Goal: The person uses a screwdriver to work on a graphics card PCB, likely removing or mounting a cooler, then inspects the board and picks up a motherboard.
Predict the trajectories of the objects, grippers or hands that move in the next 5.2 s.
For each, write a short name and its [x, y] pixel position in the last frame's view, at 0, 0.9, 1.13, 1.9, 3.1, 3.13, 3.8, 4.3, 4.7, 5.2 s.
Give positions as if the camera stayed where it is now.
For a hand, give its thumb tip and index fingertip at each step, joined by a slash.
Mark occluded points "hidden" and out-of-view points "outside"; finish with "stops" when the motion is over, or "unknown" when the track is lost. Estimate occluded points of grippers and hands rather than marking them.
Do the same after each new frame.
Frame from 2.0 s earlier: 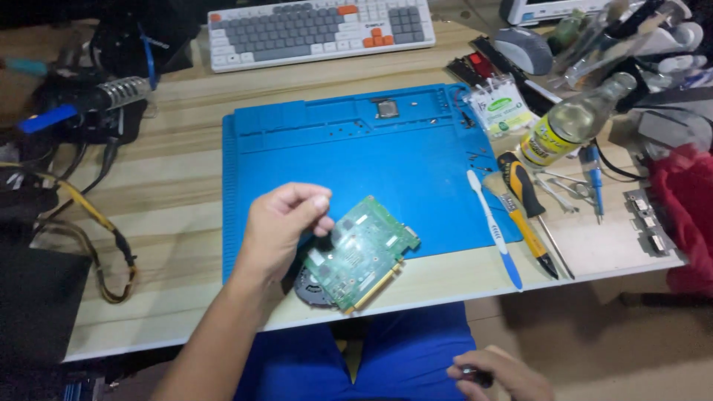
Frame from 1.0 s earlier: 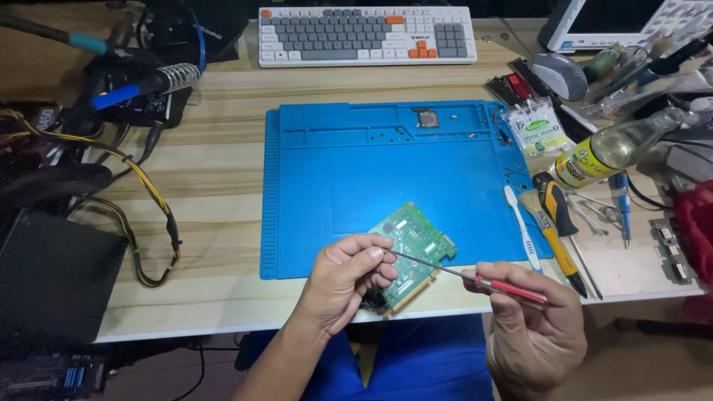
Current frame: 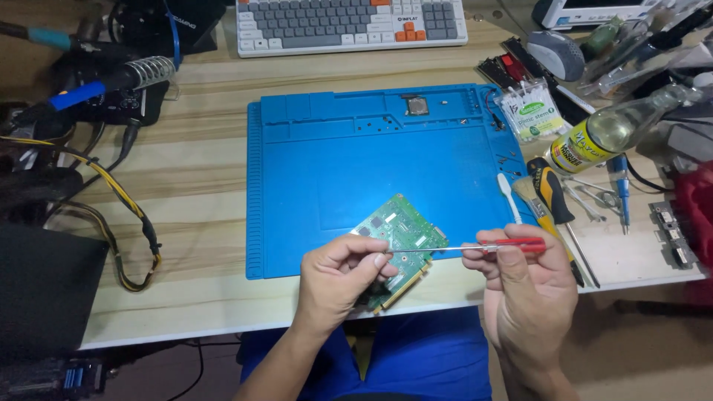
green graphics card with cooler fan: [397, 245] [397, 245] [397, 245] [397, 245] [387, 245] [386, 245] [384, 245] stops
red-handled screwdriver: [486, 246] [486, 241] [486, 240] [494, 241] [466, 248] [465, 248] [427, 245] [430, 255] [424, 251] [417, 254]
left hand: [384, 258]/[387, 246] [387, 259]/[385, 239] [389, 260]/[389, 243] [396, 266]/[390, 233] [402, 294]/[374, 232] [403, 294]/[374, 232] [401, 292]/[371, 235] [406, 302]/[360, 228] [401, 304]/[348, 227] [401, 302]/[344, 227]
right hand: [505, 245]/[510, 230] [504, 239]/[532, 203] [505, 238]/[534, 200] [511, 238]/[543, 202] [480, 254]/[502, 214] [479, 254]/[502, 214] [436, 254]/[434, 220] [436, 269]/[456, 261] [428, 257]/[478, 253] [454, 257]/[457, 263]

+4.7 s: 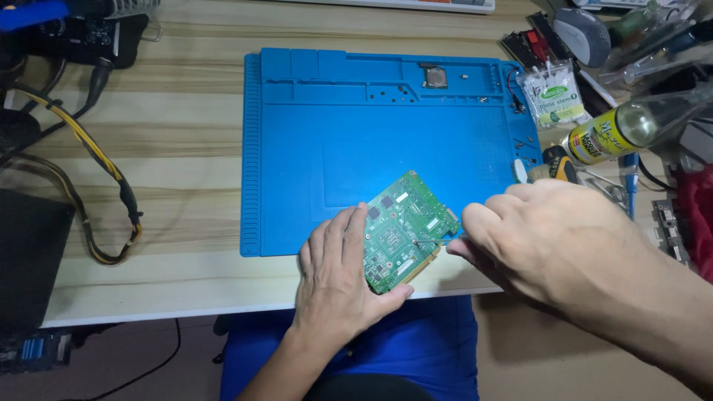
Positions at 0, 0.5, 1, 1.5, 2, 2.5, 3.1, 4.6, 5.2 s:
red-handled screwdriver: [447, 241] [439, 243] [436, 246] [440, 243] [438, 247] [434, 257] [434, 258] [441, 246] [440, 246]
right hand: [452, 247]/[507, 246] [480, 249]/[482, 255] [445, 262]/[478, 257] [446, 250]/[484, 248] [474, 263]/[484, 259] [429, 282]/[476, 269] [475, 267]/[482, 274] [475, 278]/[482, 259] [488, 277]/[482, 254]

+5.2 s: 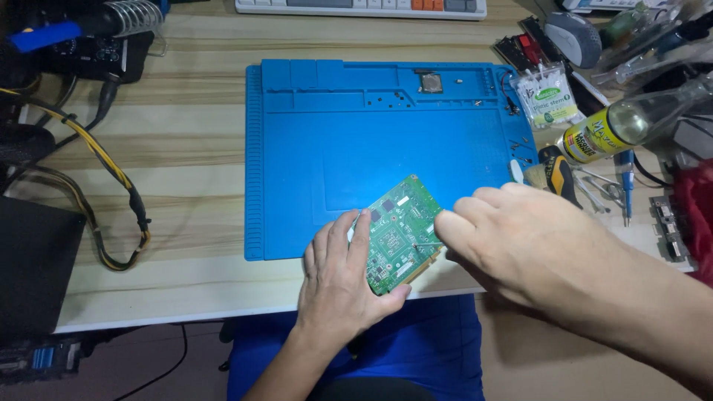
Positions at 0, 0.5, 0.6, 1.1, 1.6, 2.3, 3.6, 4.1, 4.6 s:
red-handled screwdriver: [439, 244] [440, 247] [431, 247] [439, 245] [438, 242] [504, 308] hidden [413, 317] hidden
left hand: [406, 289]/[367, 214] [406, 289]/[366, 214] [407, 289]/[365, 215] [406, 288]/[366, 214] [407, 289]/[367, 214] [405, 267]/[375, 201] [504, 95]/[496, 98] [408, 139]/[406, 136] [422, 177]/[427, 169]
right hand: [486, 273]/[479, 251] [435, 266]/[472, 251] [461, 251]/[473, 257] [434, 253]/[479, 241] [442, 245]/[471, 239] [488, 308]/[487, 326] unknown

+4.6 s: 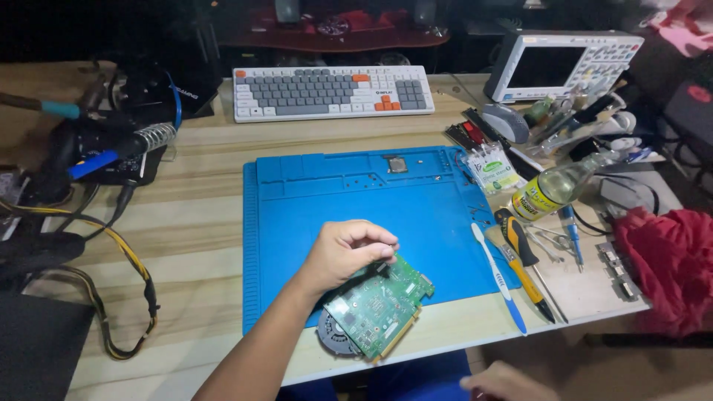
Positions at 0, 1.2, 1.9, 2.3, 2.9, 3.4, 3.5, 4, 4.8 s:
red-handled screwdriver: hidden [459, 268] [453, 245] [441, 247] [410, 256] [401, 254] [400, 254] [386, 266] [385, 271]
small metal screw: hidden [383, 248] [381, 249] [383, 250] [377, 280] [376, 282] [376, 282] [375, 282] [368, 282]
left hand: [391, 249]/[395, 243] [379, 252]/[384, 245] [379, 254]/[385, 245] [381, 255]/[384, 253] [371, 283]/[373, 286] [370, 281]/[367, 287] [370, 281]/[367, 287] [370, 281]/[371, 285] [365, 283]/[361, 270]

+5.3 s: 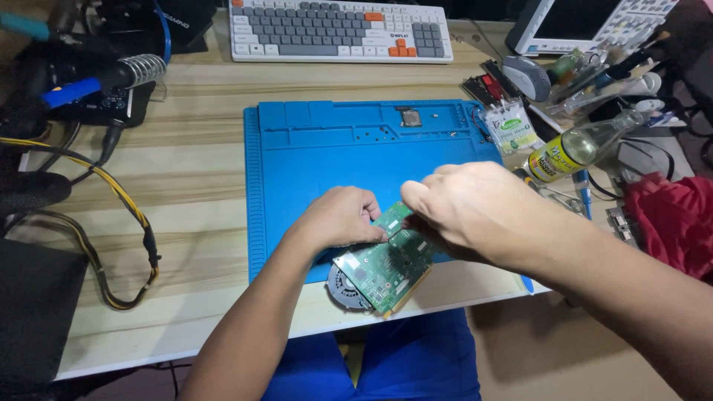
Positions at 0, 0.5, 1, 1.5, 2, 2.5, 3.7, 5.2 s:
red-handled screwdriver: [405, 225] [402, 227] [405, 229] [401, 232] [394, 233] [395, 231] [402, 231] [466, 225]
right hand: [418, 220]/[441, 217] [411, 223]/[431, 220] [420, 222]/[440, 227] [413, 224]/[436, 228] [403, 231]/[432, 222] [402, 230]/[427, 227] [424, 229]/[439, 224] [464, 246]/[463, 236]

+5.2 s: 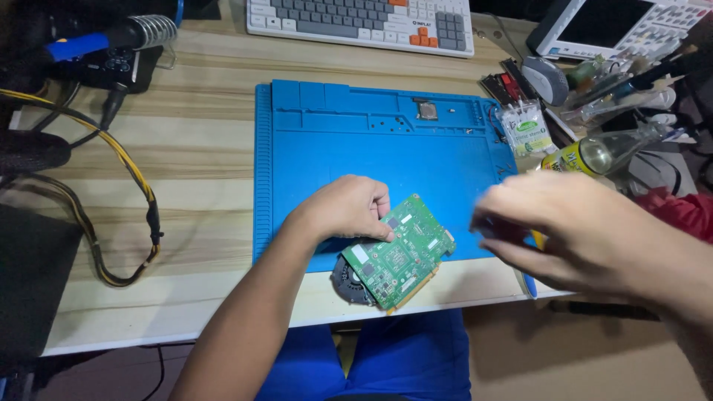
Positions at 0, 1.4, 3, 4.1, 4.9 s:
green graphics card with cooler fan: [394, 253] [411, 254] [401, 253] stops
red-handled screwdriver: [490, 226] [467, 309] hidden [430, 349] [519, 296]
left hand: [391, 241]/[381, 221] [408, 223]/[387, 219] [491, 137]/[488, 143] [363, 222]/[362, 211] [399, 263]/[399, 252]
right hand: [487, 247]/[486, 237] [451, 266]/[446, 282] [404, 339]/[418, 347] [428, 355]/[429, 346] [538, 312]/[555, 292]

